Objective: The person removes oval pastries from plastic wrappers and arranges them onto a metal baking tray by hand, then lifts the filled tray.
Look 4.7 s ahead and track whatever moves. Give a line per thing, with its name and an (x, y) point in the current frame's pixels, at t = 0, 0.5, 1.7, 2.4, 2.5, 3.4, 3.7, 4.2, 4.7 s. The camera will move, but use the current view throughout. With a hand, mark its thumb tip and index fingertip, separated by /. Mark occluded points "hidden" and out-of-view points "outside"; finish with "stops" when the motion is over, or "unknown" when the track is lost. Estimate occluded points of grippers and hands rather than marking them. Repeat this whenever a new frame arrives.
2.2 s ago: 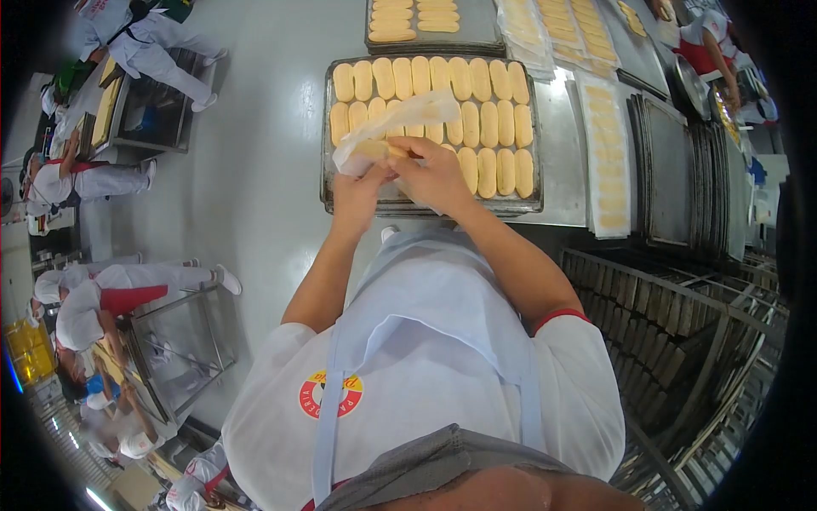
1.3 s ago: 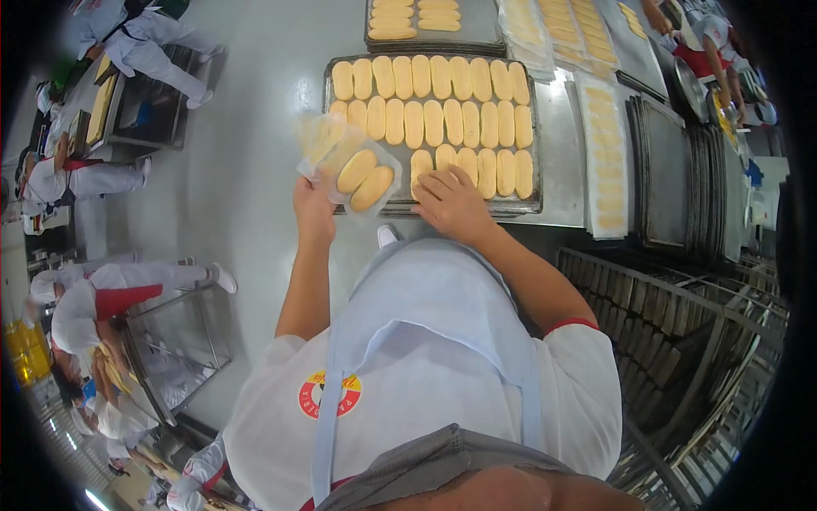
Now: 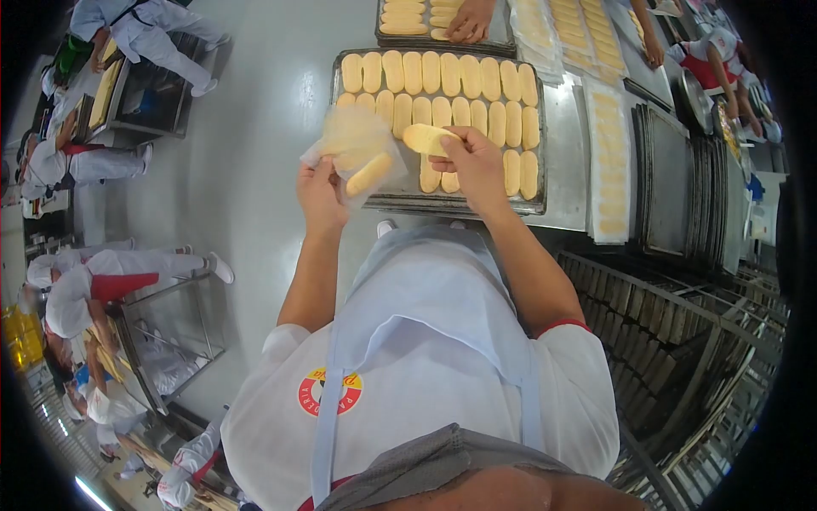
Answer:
translucent pastry liner sheet: (354, 153) (341, 164) (351, 148) (332, 160) (325, 163) (310, 161) (304, 154) (296, 152) (351, 137)
oval yellow pastry: (431, 141) (406, 167) stops
oval yellow pastry: (369, 175) (359, 170) (376, 158) (386, 165) (389, 164) (382, 160) (377, 162) (384, 161) (383, 166)
left hand: (326, 155)/(328, 144) (333, 170)/(329, 159) (354, 168)/(359, 163) (324, 174)/(320, 162) (309, 173)/(305, 162) (288, 179)/(286, 171) (281, 170)/(279, 159) (274, 169)/(271, 157) (308, 153)/(317, 133)
right hand: (446, 139)/(441, 134) (409, 195)/(408, 182) (380, 187)/(392, 158) (407, 172)/(405, 162) (416, 166)/(412, 157) (383, 196)/(377, 180) (383, 193)/(383, 181) (386, 192)/(388, 182) (403, 176)/(392, 157)

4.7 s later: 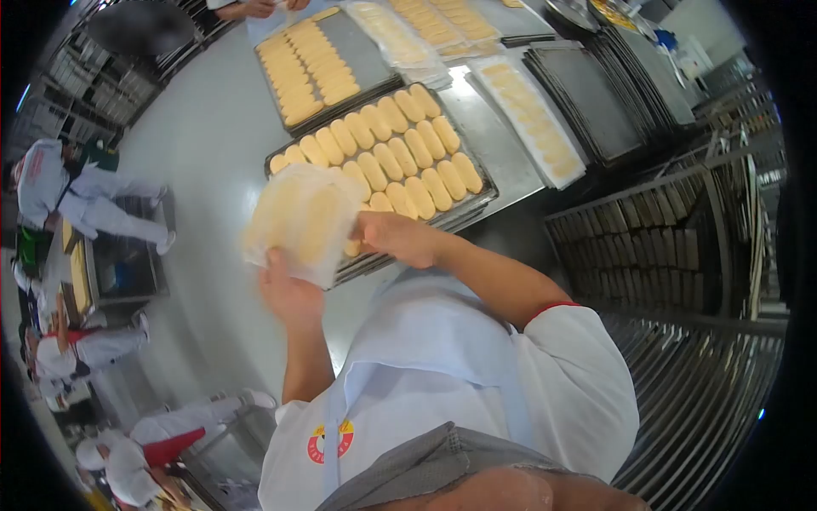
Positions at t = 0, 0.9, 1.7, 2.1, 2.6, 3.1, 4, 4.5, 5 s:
translucent pastry liner sheet: (304, 222) (529, 98) (530, 112) (522, 104) (526, 113) stops
translucent liner sheet with pastries: (465, 15) (465, 15) (465, 15) (465, 15) (465, 15) (457, 8) (530, 38) (495, 110) (341, 245)
oval yellow pastry: hidden hidden hidden hidden hidden hidden hidden (436, 49) (254, 246)
oval yellow pastry: hidden hidden hidden hidden hidden hidden hidden (457, 59) (276, 247)
left hand: (277, 252)/(277, 233) (494, 50)/(491, 47) (501, 80)/(475, 62) (506, 92)/(492, 72) (515, 106)/(502, 88) (515, 121)/(504, 108) (493, 44)/(530, 41) (390, 102)/(392, 85) (252, 280)/(250, 254)
right hand: (359, 231)/(346, 222) (583, 155)/(577, 153) (576, 158)/(586, 147) (542, 153)/(543, 129) (489, 57)/(483, 39) (463, 36)/(459, 32) outside (599, 102)/(604, 81) (444, 217)/(439, 210)

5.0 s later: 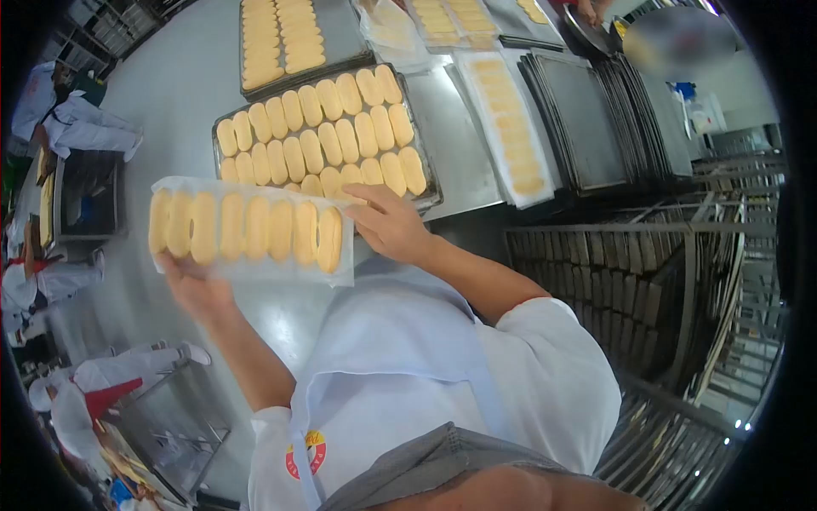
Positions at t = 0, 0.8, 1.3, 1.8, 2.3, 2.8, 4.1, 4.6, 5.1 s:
translucent liner sheet with pastries: (250, 230) (231, 215) (250, 217) (256, 218) (257, 221) (242, 207) (250, 219) (251, 214) (217, 241)
oval yellow pastry: (161, 222) (160, 190) (184, 178) (189, 174) (195, 167) (182, 168) (190, 172) (196, 156) (222, 157)
oval yellow pastry: (181, 225) (180, 196) hidden hidden hidden (203, 179) hidden (215, 196) (197, 222)
left hand: (163, 252)/(167, 225) (173, 223)/(174, 203) (182, 203)/(191, 180) (185, 199)/(198, 175) (192, 194)/(204, 173) (178, 206)/(192, 176) (188, 196)/(199, 175) (180, 206)/(191, 191) (158, 239)/(169, 218)
right hand: (361, 219)/(353, 211) (273, 194)/(261, 178) (180, 192)/(174, 166) (190, 195)/(178, 155) (195, 187)/(198, 144) (211, 174)/(212, 145) (189, 187)/(185, 154) (207, 147)/(201, 134) (238, 129)/(234, 132)

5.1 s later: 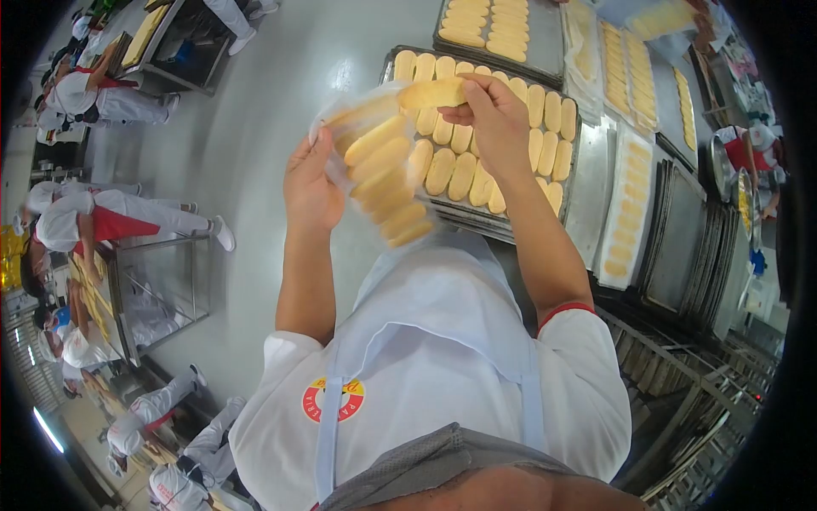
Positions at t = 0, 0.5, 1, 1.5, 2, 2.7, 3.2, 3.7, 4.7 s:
translucent liner sheet with pastries: (377, 166) (375, 158) (372, 157) (380, 164) (388, 178) (384, 175) (331, 176) (325, 184) (347, 170)
oval yellow pastry: (433, 95) (428, 94) (431, 97) (413, 109) (407, 118) (404, 140) (393, 132) (392, 170) hidden
oval yellow pastry: (375, 138) (382, 142) (372, 145) (374, 148) (378, 170) (370, 164) (319, 159) (314, 164) (378, 139)
left hand: (320, 128)/(342, 115) (332, 132)/(357, 120) (317, 131)/(353, 119) (324, 129)/(357, 120) (339, 139)/(374, 129) (333, 139)/(367, 130) (279, 164)/(301, 146) (275, 171)/(291, 153) (315, 153)/(332, 137)
right hand: (470, 83)/(457, 81) (437, 96)/(441, 76) (441, 101)/(441, 69) (408, 119)/(404, 94) (405, 126)/(393, 94) (423, 148)/(393, 114) (408, 151)/(397, 129) (388, 192)/(382, 176) (378, 152)/(378, 130)

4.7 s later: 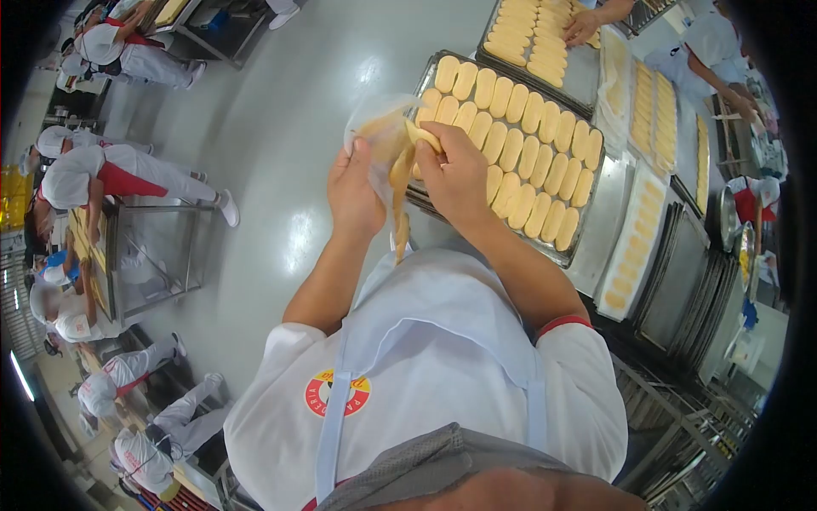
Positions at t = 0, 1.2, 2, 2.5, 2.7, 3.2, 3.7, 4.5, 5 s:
translucent liner sheet with pastries: (387, 160) (344, 159) (333, 158) (370, 157) (426, 140) (595, 239) (629, 236) (617, 224) (617, 220)
oval yellow pastry: (423, 135) (424, 130) (412, 149) hidden hidden hidden hidden hidden hidden
left hand: (359, 137)/(376, 125) (305, 150)/(319, 133) (291, 152)/(308, 134) (317, 144)/(349, 128) (368, 101)/(417, 89) (587, 146)/(606, 151) (639, 160)/(643, 161) (637, 173)/(631, 157) (480, 127)/(468, 111)
right hand: (420, 147)/(423, 126) (415, 140)/(425, 124) (403, 167)/(414, 145) (424, 177)/(426, 155) (452, 218)/(445, 192) (596, 322)/(597, 280) (629, 291)/(622, 280) (611, 265)/(613, 265) (605, 247)/(604, 243)

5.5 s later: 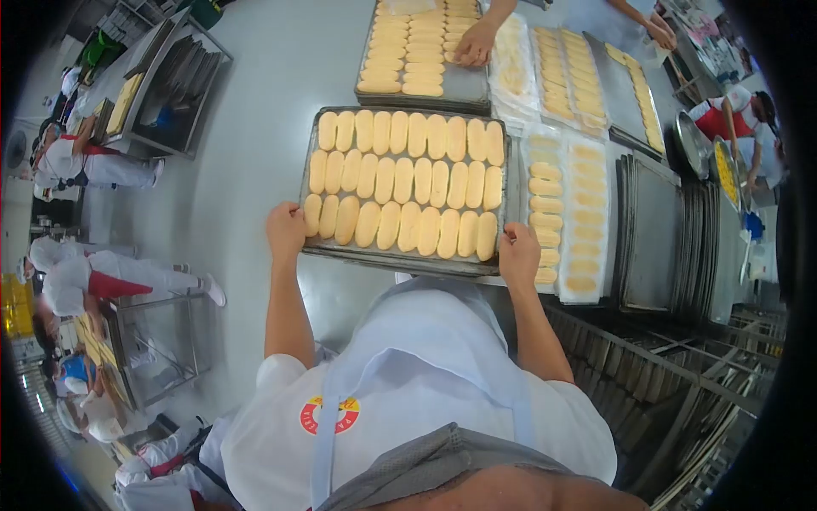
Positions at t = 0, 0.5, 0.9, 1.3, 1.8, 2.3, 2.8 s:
metal baking tray of pastries: (403, 187) (405, 185) (347, 166) (234, 166) (209, 116) (207, 55) outside
oval yellow pastry: (388, 225) (395, 232) (320, 220) (191, 212) (168, 143) (174, 70) (225, 1)
oval yellow pastry: (368, 224) (371, 233) (295, 224) (175, 216) (156, 148) (164, 76) (216, 2)
oval yellow pastry: (347, 220) (348, 231) (274, 225) (165, 216) (150, 152) (157, 83) (210, 5)
oval yellow pastry: (328, 217) (326, 229) (258, 225) (156, 217) (144, 154) (151, 88) (205, 6)
oval yellow pastry: (311, 215) (308, 229) (244, 227) (151, 219) (139, 158) (143, 92) (199, 8)
left hand: (297, 210)/(296, 209) (292, 214)/(295, 224) (232, 214)/(243, 223) (142, 207)/(151, 217) (138, 153)/(144, 160) (144, 94)/(149, 97) (198, 9)/(200, 15)
right hand: (504, 235)/(508, 231) (529, 206)/(521, 222) (488, 171)/(466, 184) (334, 160)/(326, 175) (265, 93)/(264, 110) (250, 23)/(250, 33) outside

